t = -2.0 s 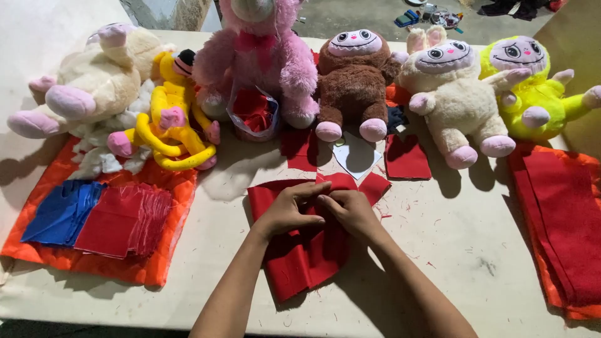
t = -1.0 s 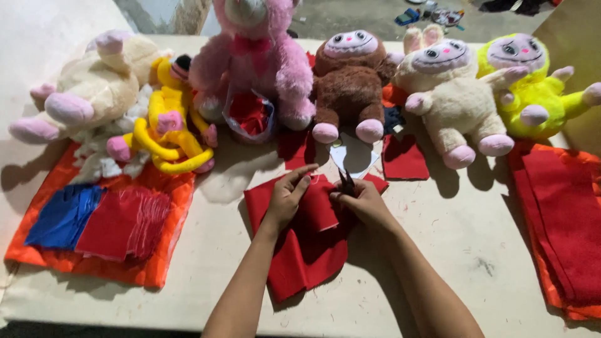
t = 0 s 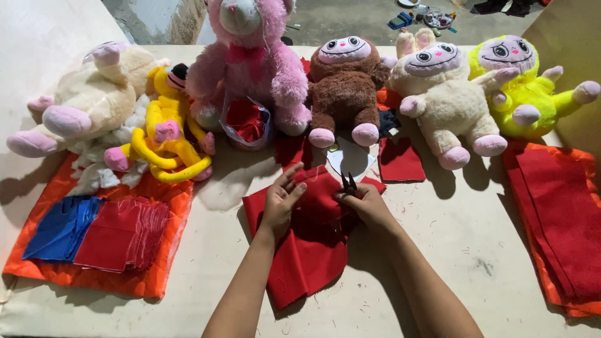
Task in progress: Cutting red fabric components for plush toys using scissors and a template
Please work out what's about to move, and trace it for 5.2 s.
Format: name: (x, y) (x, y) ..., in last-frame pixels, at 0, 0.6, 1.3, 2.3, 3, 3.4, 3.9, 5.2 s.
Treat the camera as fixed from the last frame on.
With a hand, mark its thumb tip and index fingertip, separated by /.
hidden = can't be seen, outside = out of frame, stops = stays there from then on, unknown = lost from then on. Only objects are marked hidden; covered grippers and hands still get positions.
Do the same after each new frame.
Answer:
small red fabric piece: (318, 192) (318, 190) (320, 205) (313, 203) stops
small black thread scissors: (349, 185) (349, 184) (345, 188) (336, 195) (332, 194) stops
left hand: (306, 185)/(302, 162) (308, 182)/(311, 179) (327, 208)/(324, 199) (322, 198)/(315, 203) (320, 199)/(316, 203) stops
right hand: (333, 197)/(340, 201) (331, 195)/(337, 196) (331, 197)/(331, 198) (337, 190)/(336, 205) (334, 194)/(326, 199) stops

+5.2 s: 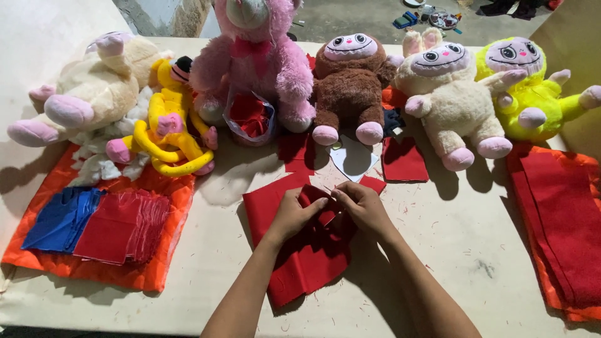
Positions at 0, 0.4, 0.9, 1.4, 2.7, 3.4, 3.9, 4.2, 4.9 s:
small red fabric piece: (317, 203) (319, 204) (316, 200) (310, 195) (307, 196) (312, 197) stops
right hand: (337, 192)/(331, 194) (335, 193)/(330, 194) (329, 203)/(327, 200) (343, 189)/(334, 192) (341, 198)/(336, 194) stops

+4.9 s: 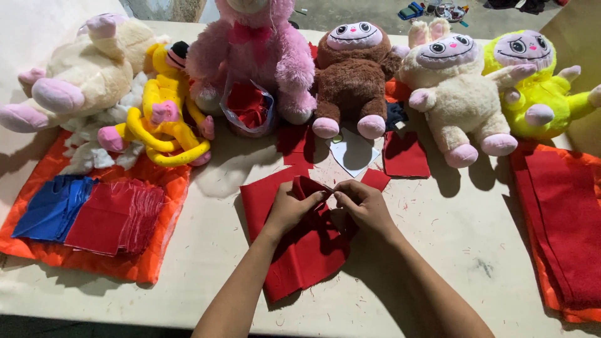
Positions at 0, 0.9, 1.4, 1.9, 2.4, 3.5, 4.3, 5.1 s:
small red fabric piece: (311, 192) (311, 191) (315, 195) (324, 199) stops
small black thread scissors: (332, 191) (332, 190) (346, 179) (342, 192) (336, 193) stops
left hand: (322, 196)/(319, 192) (327, 198)/(321, 195) (330, 189)/(324, 193) (336, 201)/(333, 206) (335, 200)/(333, 205) (329, 195)/(325, 201) (330, 199)/(327, 204) (328, 195)/(326, 199)
right hand: (337, 194)/(333, 191) (338, 193)/(334, 192) (352, 183)/(344, 183) (345, 193)/(339, 192) stops

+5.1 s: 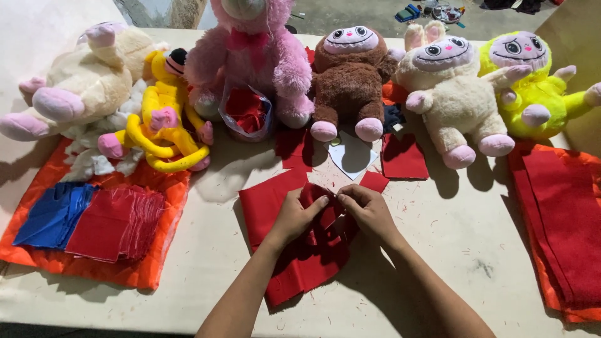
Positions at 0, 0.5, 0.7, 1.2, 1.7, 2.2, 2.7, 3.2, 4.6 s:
left hand: (327, 198)/(324, 203) (327, 197)/(323, 201) (329, 200)/(326, 203) (330, 201)/(326, 203) (330, 200)/(327, 203) (332, 202)/(329, 205) (332, 200)/(328, 205) (333, 201)/(332, 206) (332, 204)/(337, 201)

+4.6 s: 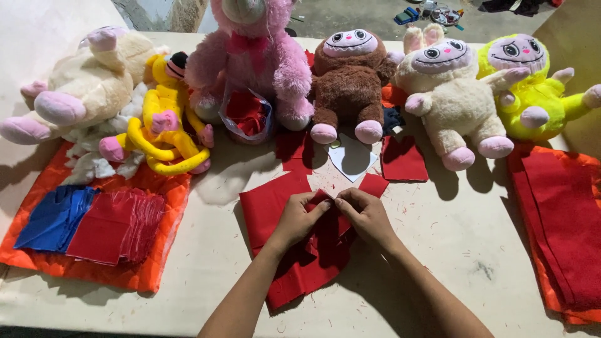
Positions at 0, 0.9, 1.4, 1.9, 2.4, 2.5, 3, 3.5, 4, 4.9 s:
small red fabric piece: (323, 216) (323, 217) (324, 218) (326, 219) (326, 219) (326, 221) (327, 220) (327, 221) (325, 222) (335, 208)
small black thread scissors: (332, 198) (332, 198) (334, 196) (333, 198) (333, 198) (334, 195) (333, 196) (333, 198) (334, 198) (353, 189)

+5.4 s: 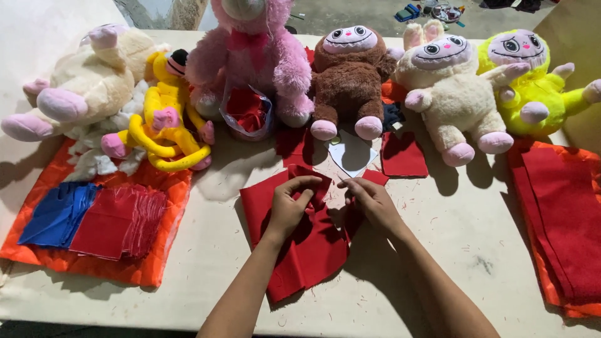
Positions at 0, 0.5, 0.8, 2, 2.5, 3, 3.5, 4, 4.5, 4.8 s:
left hand: (313, 192)/(323, 177) (320, 196)/(326, 186) (321, 195)/(327, 186) (331, 196)/(329, 182) (330, 197)/(330, 183) (330, 195)/(327, 179) (332, 200)/(329, 177) stops
right hand: (351, 182)/(338, 185) (346, 191)/(338, 187) stops

